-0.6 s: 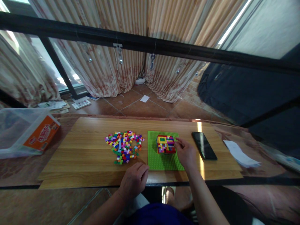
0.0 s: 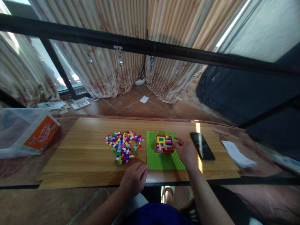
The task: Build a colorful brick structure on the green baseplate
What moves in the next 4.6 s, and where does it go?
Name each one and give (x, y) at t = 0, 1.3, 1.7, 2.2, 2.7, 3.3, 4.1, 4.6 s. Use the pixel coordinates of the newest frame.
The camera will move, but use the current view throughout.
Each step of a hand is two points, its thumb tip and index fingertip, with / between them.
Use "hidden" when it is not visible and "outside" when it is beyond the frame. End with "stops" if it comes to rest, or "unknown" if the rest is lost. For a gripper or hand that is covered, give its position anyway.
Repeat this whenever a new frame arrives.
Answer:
small purple brick: hidden (137, 141) (136, 144) (139, 142) (177, 147) (173, 142) (171, 142) hidden
right hand: (175, 142)/(174, 138) (138, 143)/(137, 141) (139, 143)/(136, 145) (142, 142)/(137, 142) (176, 147)/(177, 144) (172, 143)/(173, 140) (172, 145)/(172, 141) (156, 144)/(154, 141)

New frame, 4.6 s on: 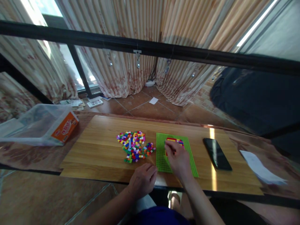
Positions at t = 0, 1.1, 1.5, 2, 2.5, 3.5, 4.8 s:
small green brick: hidden hidden (152, 161) (154, 164) (177, 155) (183, 148) hidden
small white brick: hidden hidden (150, 160) (153, 164) (155, 165) stops
small orange brick: hidden hidden (148, 160) (150, 164) (151, 164) stops
left hand: (155, 172)/(157, 174) (150, 164)/(151, 161) (152, 164)/(153, 165) (153, 166)/(153, 169) (155, 167)/(153, 170) (156, 168)/(155, 169) (155, 168)/(156, 170)
right hand: (167, 146)/(164, 143) (153, 152)/(153, 149) (155, 165)/(153, 159) (155, 164)/(151, 163) (179, 158)/(176, 155) (184, 150)/(183, 148) (159, 166)/(154, 162)

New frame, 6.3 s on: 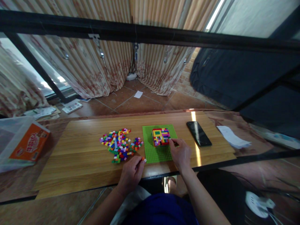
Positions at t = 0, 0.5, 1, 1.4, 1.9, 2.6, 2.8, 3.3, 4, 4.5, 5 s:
small white brick: (145, 161) (145, 161) (146, 161) (145, 160) (144, 159) (152, 154) (168, 147) (171, 140) stops
right hand: (171, 139)/(170, 141) (171, 140)/(170, 142) (171, 139)/(169, 142) (171, 145)/(168, 143) (147, 161)/(142, 158) (154, 156)/(151, 154) (169, 149)/(167, 148) (172, 141)/(171, 142) (170, 140)/(170, 143) (173, 144)/(171, 144) (147, 162)/(144, 157)

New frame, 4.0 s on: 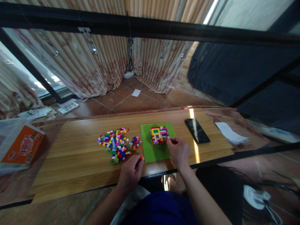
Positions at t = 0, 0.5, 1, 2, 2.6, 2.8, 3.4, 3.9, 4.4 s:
right hand: (169, 138)/(168, 141) (171, 142)/(170, 142) (146, 161)/(142, 157) stops

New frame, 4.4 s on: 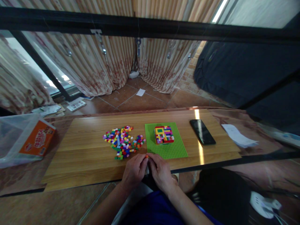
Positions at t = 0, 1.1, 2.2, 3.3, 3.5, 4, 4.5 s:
small orange brick: (147, 156) (147, 157) (168, 131) hidden hidden hidden hidden
small white brick: hidden (149, 157) (185, 144) (184, 144) (186, 144) (180, 142) (178, 139)
left hand: (147, 160)/(149, 160) (147, 159)/(149, 159) (170, 133)/(170, 135) (169, 135)/(169, 136) (168, 135)/(169, 136) (177, 144)/(179, 144) (178, 140)/(179, 142)
right hand: (150, 160)/(145, 155) (151, 158)/(148, 158) (188, 146)/(184, 144) (186, 146)/(183, 144) (187, 146)/(184, 143) (185, 143)/(180, 141) (182, 140)/(175, 138)

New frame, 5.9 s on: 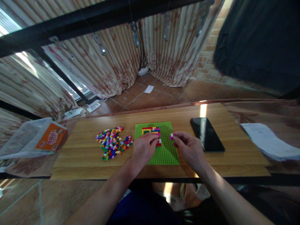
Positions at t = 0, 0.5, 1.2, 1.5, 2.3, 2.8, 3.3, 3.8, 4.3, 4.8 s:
small white brick: (172, 135) (171, 136) (169, 137) (169, 137) (162, 144) (158, 146) (156, 141) (156, 138) (156, 139) hidden
small magenta brick: (172, 138) (171, 139) (168, 140) (169, 141) (162, 147) (160, 148) (160, 145) (166, 142) stops
left hand: (158, 139)/(161, 139) (156, 140)/(159, 140) (157, 142)/(160, 141) (157, 143)/(161, 141) (161, 145)/(164, 145) (158, 148)/(160, 150) (156, 144)/(158, 144) (157, 141)/(158, 143) stops
right hand: (173, 136)/(171, 136) (172, 137)/(171, 136) (170, 139)/(168, 138) (170, 139)/(168, 138) (163, 146)/(160, 143) (161, 150)/(158, 149) (162, 147)/(159, 147) (167, 141)/(166, 140) stops

